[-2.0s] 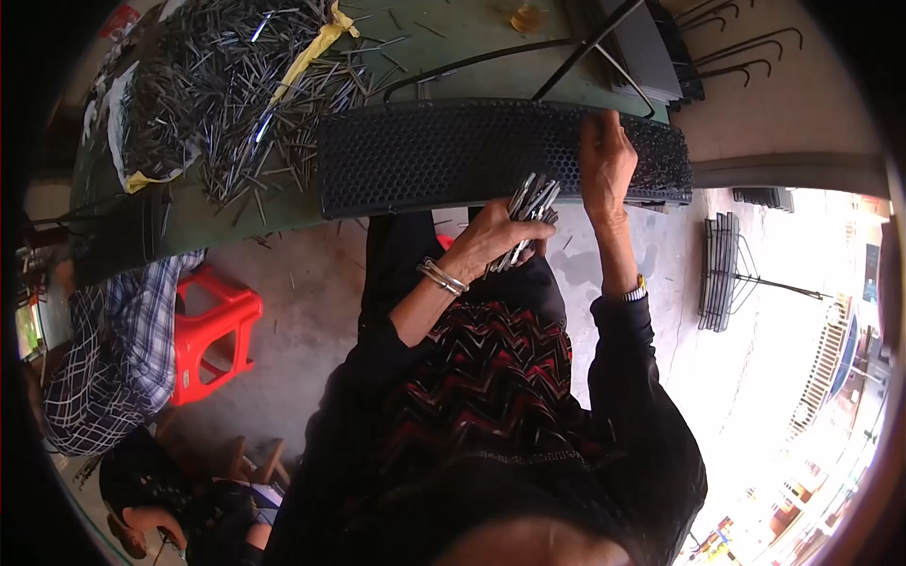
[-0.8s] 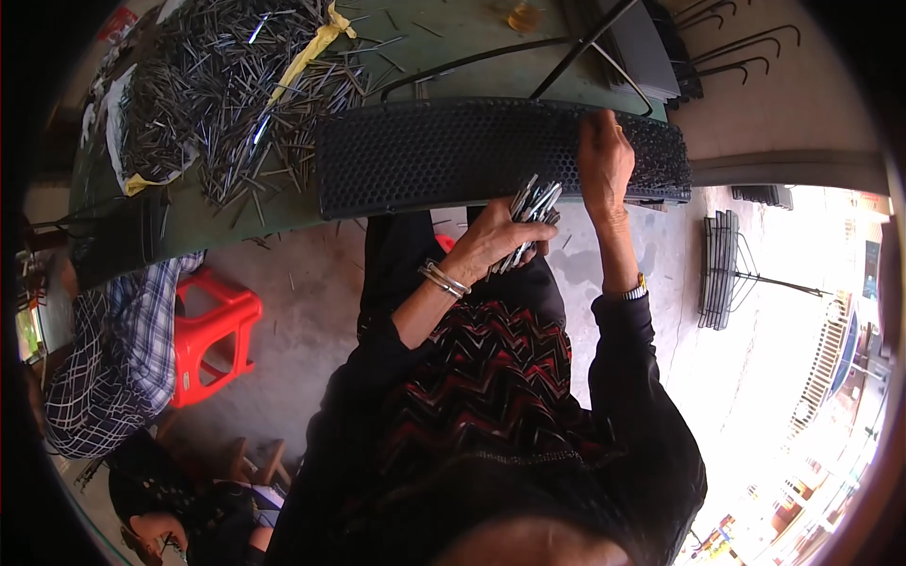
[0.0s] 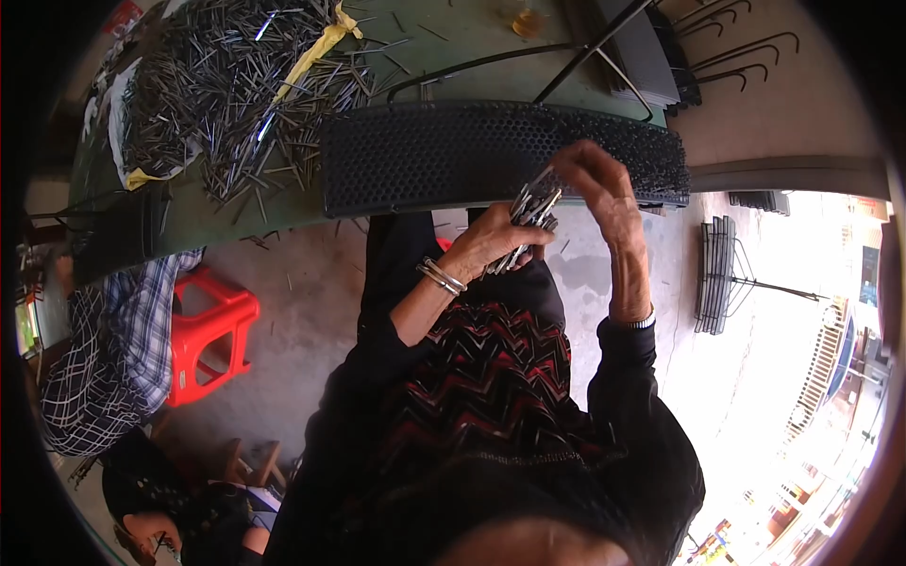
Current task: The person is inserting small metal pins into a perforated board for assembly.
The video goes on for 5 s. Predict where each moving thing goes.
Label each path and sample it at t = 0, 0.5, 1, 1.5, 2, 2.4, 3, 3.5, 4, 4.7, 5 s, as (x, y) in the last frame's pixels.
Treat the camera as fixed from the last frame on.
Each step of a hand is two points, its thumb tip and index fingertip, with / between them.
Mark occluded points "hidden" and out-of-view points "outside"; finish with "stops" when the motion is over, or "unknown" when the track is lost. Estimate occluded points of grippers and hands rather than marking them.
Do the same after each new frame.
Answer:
bundle of small metal pins: (525, 222) (519, 221) (516, 223) (515, 230) (511, 232) (517, 230) (509, 229) (509, 238) (511, 230) stops
right hand: (561, 168)/(557, 162) (567, 115)/(576, 114) (557, 119)/(562, 111) (546, 192)/(544, 182) (548, 187)/(553, 182) (561, 183)/(560, 180) (590, 134)/(595, 138) (583, 120)/(591, 120) (576, 117)/(586, 117) (567, 121)/(574, 120) (568, 121)/(578, 120)

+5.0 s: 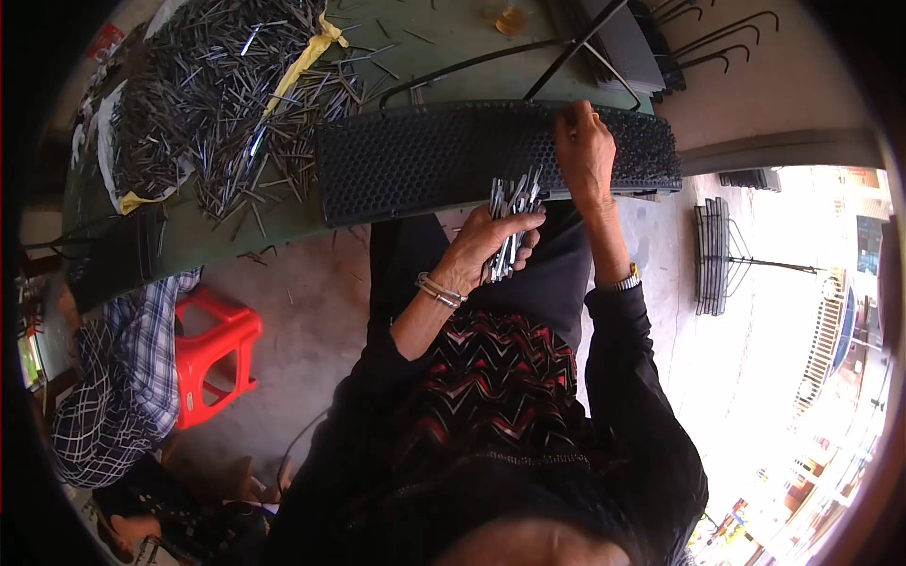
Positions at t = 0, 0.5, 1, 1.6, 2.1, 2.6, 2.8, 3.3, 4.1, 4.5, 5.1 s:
right hand: (560, 114)/(569, 113) (552, 119)/(560, 116) (555, 122)/(559, 116) (554, 182)/(551, 181) (596, 131)/(597, 132) (576, 128)/(580, 127) (565, 128)/(568, 121) (562, 130)/(560, 119) (565, 125)/(566, 118) (568, 123)/(570, 115) (574, 128)/(581, 116)

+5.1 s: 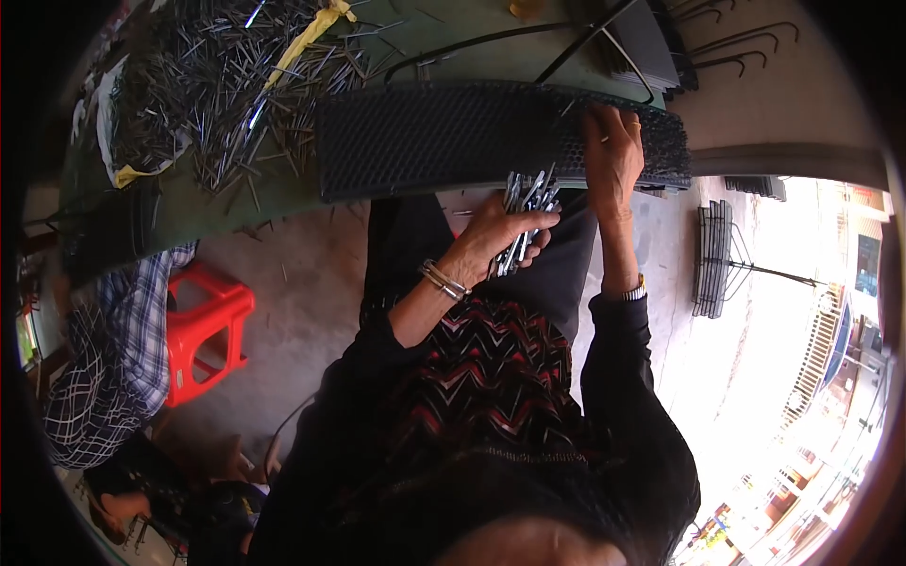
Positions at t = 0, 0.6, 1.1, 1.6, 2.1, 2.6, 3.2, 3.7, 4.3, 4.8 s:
left hand: (557, 219)/(553, 217) (556, 215)/(554, 213) (558, 214)/(558, 214) (561, 213)/(557, 216) (564, 224)/(558, 221) (561, 212)/(555, 211) (558, 210)/(555, 207) (556, 215)/(553, 209) (539, 189)/(548, 194) (541, 188)/(548, 190)
right hand: (586, 117)/(594, 105) (574, 120)/(581, 113) (586, 160)/(584, 158) (587, 128)/(592, 121) (565, 177)/(564, 170) (577, 117)/(580, 114) (563, 182)/(559, 177) (569, 177)/(562, 174) (598, 127)/(599, 127) (593, 126)/(597, 125)

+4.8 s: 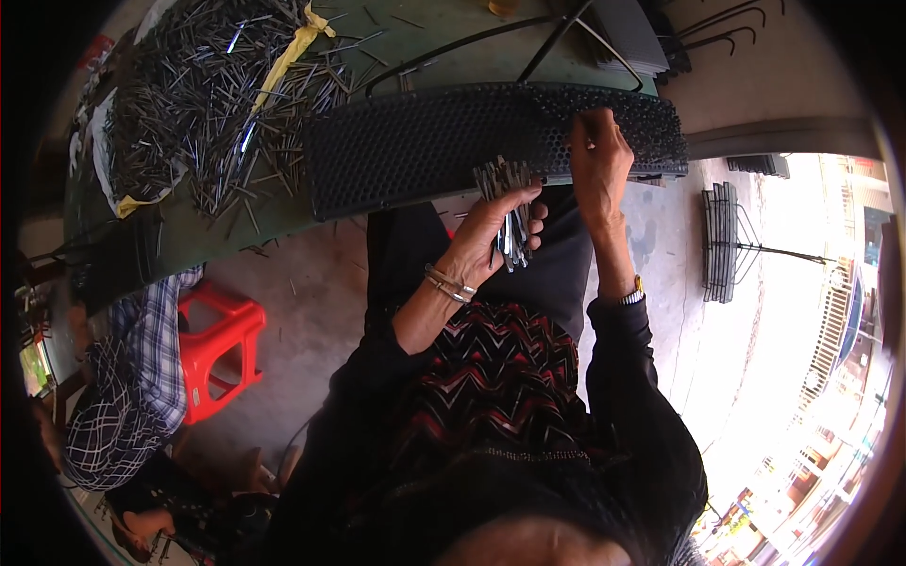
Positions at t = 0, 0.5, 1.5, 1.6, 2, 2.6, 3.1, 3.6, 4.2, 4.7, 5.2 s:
bundle of small metal pins: (510, 211) (505, 210) (501, 206) (502, 208) (499, 205) (490, 132) (477, 130) (482, 104) (459, 130) (471, 157) (491, 170)
left hand: (531, 188)/(539, 188) (527, 184)/(535, 188) (525, 184)/(536, 186) (526, 184)/(538, 186) (524, 181)/(532, 183) (532, 115)/(522, 107) (513, 103)/(517, 109) (518, 81)/(526, 97) (480, 96)/(484, 112) (495, 125)/(492, 135) (508, 137)/(508, 143)
right hand: (580, 119)/(584, 117) (578, 119)/(582, 118) (566, 117)/(567, 114) (563, 116)/(565, 113) (569, 123)/(570, 112) (580, 133)/(524, 113) (576, 124)/(519, 101) (579, 115)/(518, 89) (491, 194)/(492, 169) (601, 152)/(602, 151) (583, 128)/(583, 122)

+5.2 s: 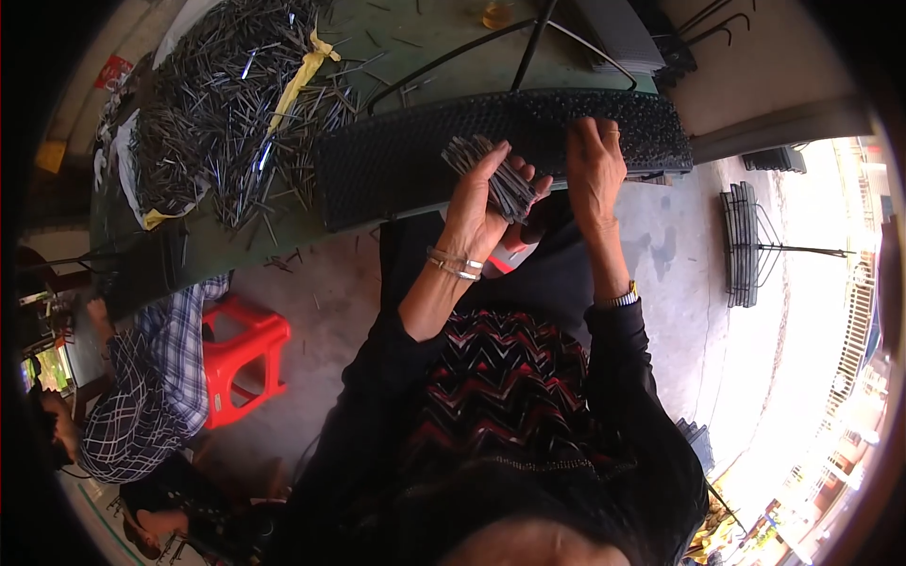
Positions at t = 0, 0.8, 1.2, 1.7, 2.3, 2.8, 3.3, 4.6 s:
bundle of small metal pins: (490, 177) (495, 131) (472, 138) (302, 218) (262, 180) (260, 199) (425, 162) (506, 229)
left hand: (503, 145)/(504, 150) (536, 124)/(528, 117) (509, 133)/(508, 140) (323, 198)/(331, 211) (304, 179)/(287, 176) (269, 180)/(266, 182) (440, 152)/(449, 145) (534, 225)/(538, 207)
right hand: (579, 130)/(579, 125) (548, 136)/(510, 126) (529, 142)/(496, 144) (322, 183)/(322, 162) (248, 210)/(240, 191) (296, 153)/(295, 156) (487, 138)/(461, 118) (557, 211)/(553, 215)

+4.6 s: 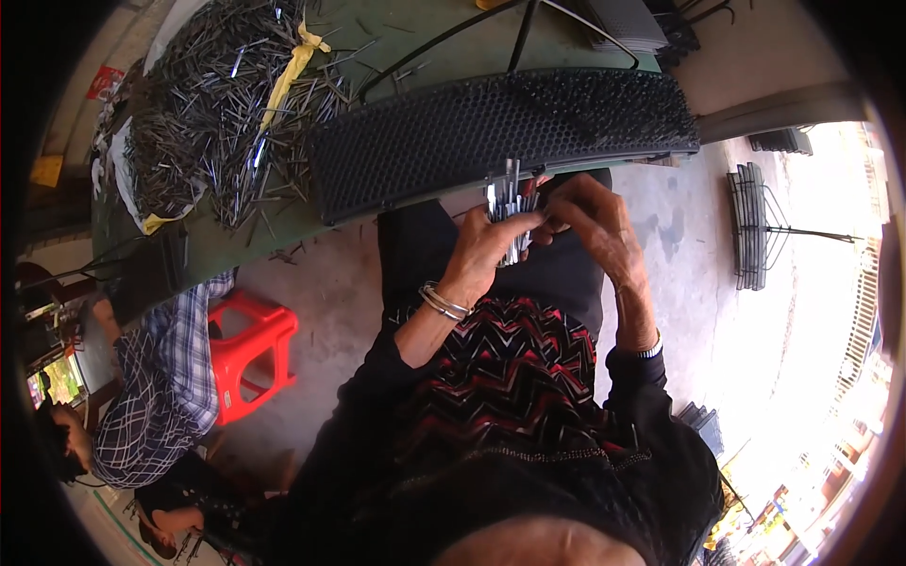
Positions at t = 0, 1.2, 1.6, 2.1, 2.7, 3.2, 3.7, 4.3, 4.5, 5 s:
bundle of small metal pins: (508, 216) (516, 216) (515, 215) (520, 210) (521, 211) (529, 210) (530, 206) (533, 215) stops
left hand: (538, 212)/(541, 192) (543, 207)/(543, 200) (541, 209)/(540, 199) (546, 204)/(545, 191) (552, 207)/(551, 205) (556, 204)/(556, 201) (559, 204)/(562, 206) (562, 202)/(559, 192) (562, 204)/(560, 194) (561, 208)/(553, 187)
right hand: (560, 197)/(557, 201) (597, 117)/(597, 114) (594, 116)/(593, 112) (580, 127)/(584, 116) (603, 147)/(608, 142) (590, 131)/(592, 124) (574, 194)/(570, 196) (613, 135)/(616, 132) stops

